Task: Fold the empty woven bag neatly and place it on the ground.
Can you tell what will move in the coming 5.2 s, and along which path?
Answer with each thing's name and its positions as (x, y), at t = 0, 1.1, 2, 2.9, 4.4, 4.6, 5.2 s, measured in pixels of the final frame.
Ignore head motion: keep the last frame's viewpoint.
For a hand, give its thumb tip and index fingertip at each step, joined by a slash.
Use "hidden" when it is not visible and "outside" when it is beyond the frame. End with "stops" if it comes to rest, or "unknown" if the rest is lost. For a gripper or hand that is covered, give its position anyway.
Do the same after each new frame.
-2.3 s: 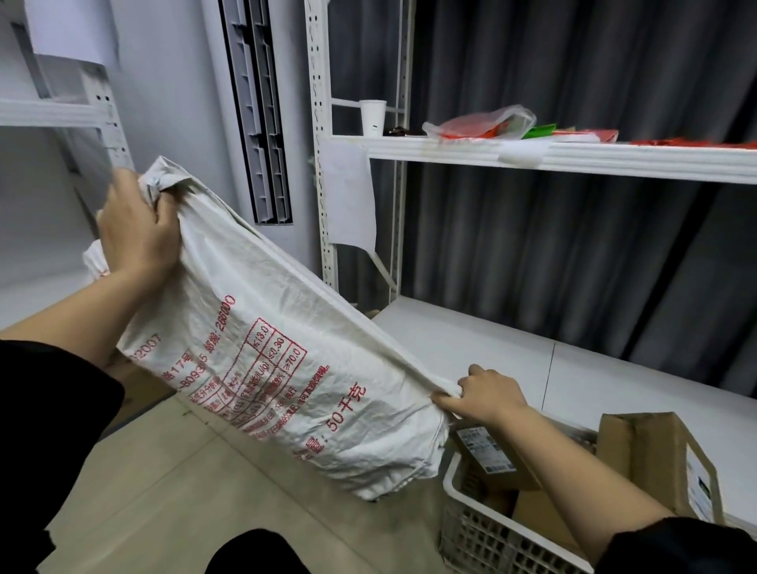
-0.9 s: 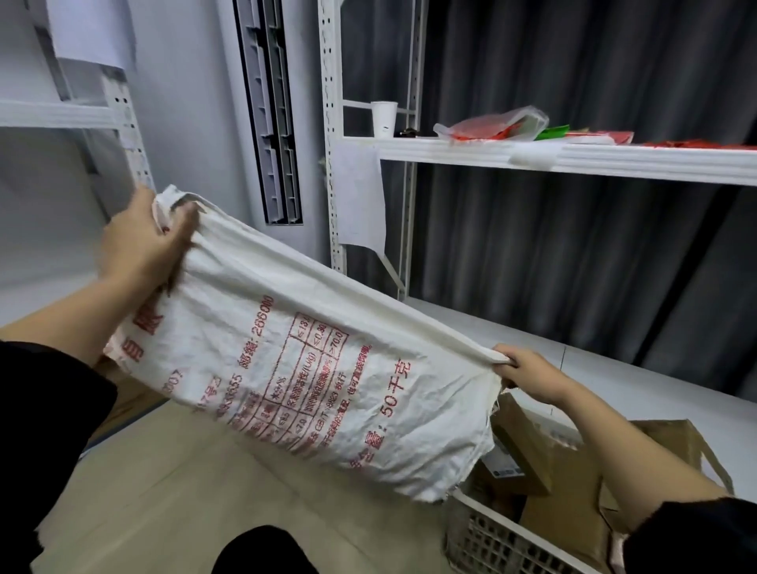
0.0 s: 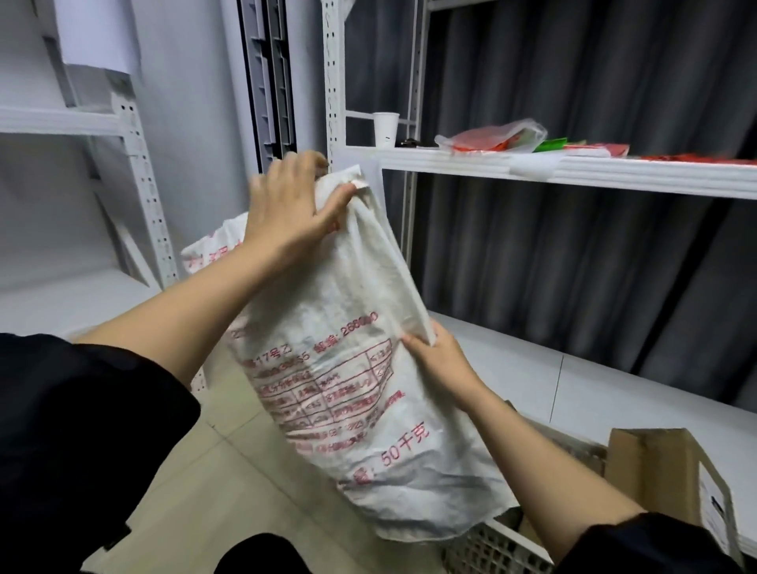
white woven bag with red print: (349, 361) (457, 367) (433, 351) (445, 340) (394, 325) (359, 363) (358, 438)
left hand: (350, 184)/(321, 169) (383, 296)/(360, 280) (360, 316)/(365, 299) (390, 295)/(391, 285) (339, 348)/(337, 352) (312, 375)/(312, 367) (327, 451)/(321, 443)
right hand: (402, 335)/(404, 331) (558, 320)/(568, 317) (502, 328)/(498, 308) (580, 283)/(568, 293) (444, 342)/(442, 334) (411, 371)/(410, 370) (396, 448)/(412, 445)

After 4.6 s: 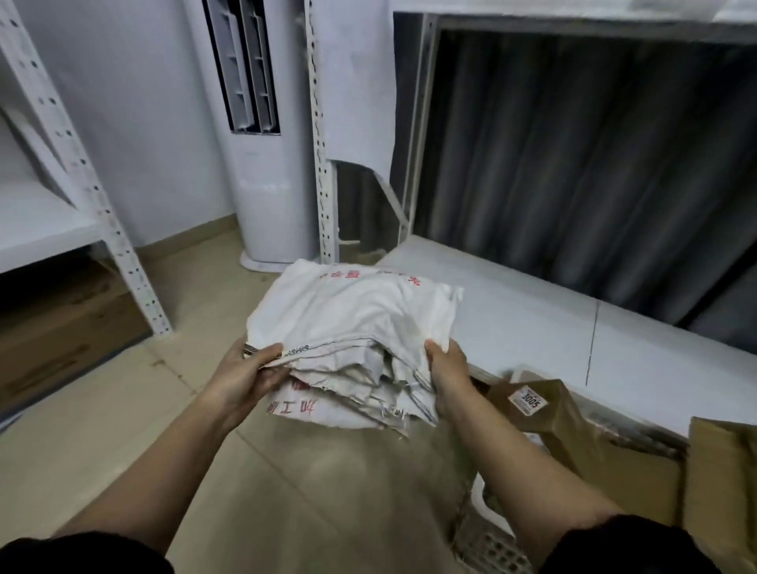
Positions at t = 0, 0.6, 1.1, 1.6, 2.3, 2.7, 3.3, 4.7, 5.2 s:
white woven bag with red print: (352, 331) (349, 416) (353, 406) stops
left hand: (282, 347)/(283, 334) (312, 422)/(305, 411) (328, 479)/(335, 448) (337, 476)/(323, 472) (339, 464)/(326, 441) (334, 471)/(322, 440) (354, 379)/(348, 380) outside outside
right hand: (428, 341)/(425, 337) (397, 417)/(416, 411) (383, 460)/(387, 438) (373, 477)/(380, 457) (363, 482)/(366, 443) (366, 479)/(368, 450) (396, 411)/(397, 396) outside outside

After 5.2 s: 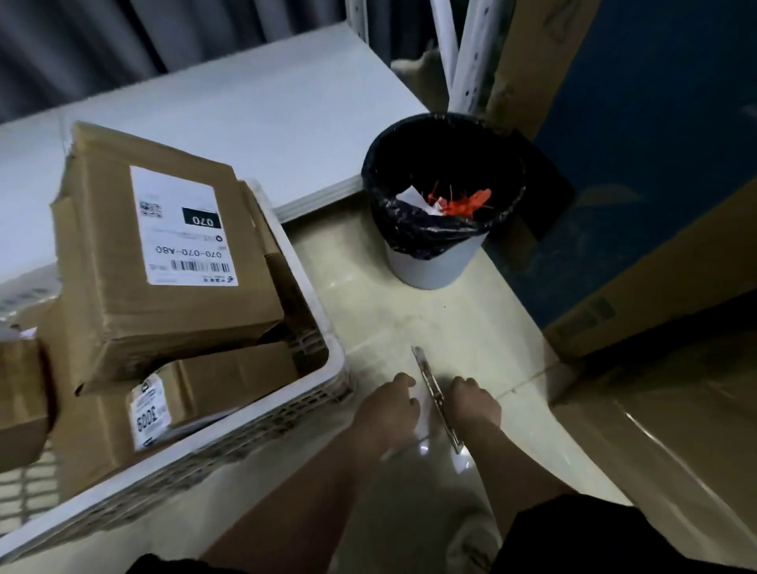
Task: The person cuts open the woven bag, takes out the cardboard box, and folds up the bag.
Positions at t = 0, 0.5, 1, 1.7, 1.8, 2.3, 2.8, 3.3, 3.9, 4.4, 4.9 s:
metal utility knife: (438, 399) (427, 400) (400, 339) hidden hidden hidden hidden hidden hidden (260, 111) (289, 159)
left hand: (415, 395)/(412, 378) (396, 407)/(392, 394) (391, 388)/(380, 396) unknown
right hand: (456, 393)/(456, 387) (417, 405)/(422, 406) (376, 364)/(405, 349) unknown

